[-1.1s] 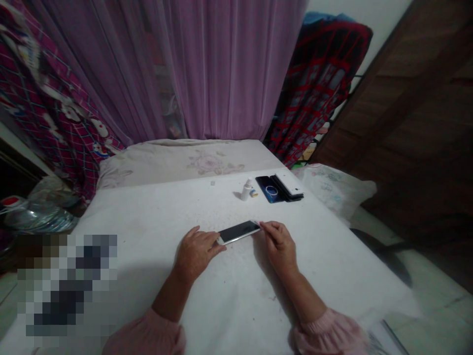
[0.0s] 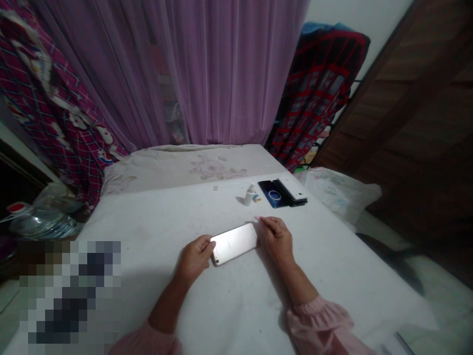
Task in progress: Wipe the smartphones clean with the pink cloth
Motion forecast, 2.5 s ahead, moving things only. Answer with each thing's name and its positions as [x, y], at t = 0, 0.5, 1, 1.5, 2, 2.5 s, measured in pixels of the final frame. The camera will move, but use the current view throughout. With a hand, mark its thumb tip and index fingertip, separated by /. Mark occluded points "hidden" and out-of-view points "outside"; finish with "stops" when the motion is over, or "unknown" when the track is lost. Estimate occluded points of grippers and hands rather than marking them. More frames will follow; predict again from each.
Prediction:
rose-gold smartphone: [234, 244] [233, 245] [233, 246] [228, 249] stops
small pink cloth: [258, 219] [245, 226] [246, 227] [243, 253] [219, 221] [242, 237]
left hand: [214, 243]/[216, 246] [228, 256]/[222, 235] [228, 258]/[222, 236] [218, 248]/[216, 233] [231, 262]/[220, 234] [224, 261]/[217, 239]
right hand: [264, 223]/[258, 218] [250, 230]/[243, 226] [249, 229]/[243, 229] [252, 259]/[241, 254] [223, 221]/[217, 223] [251, 243]/[239, 238]

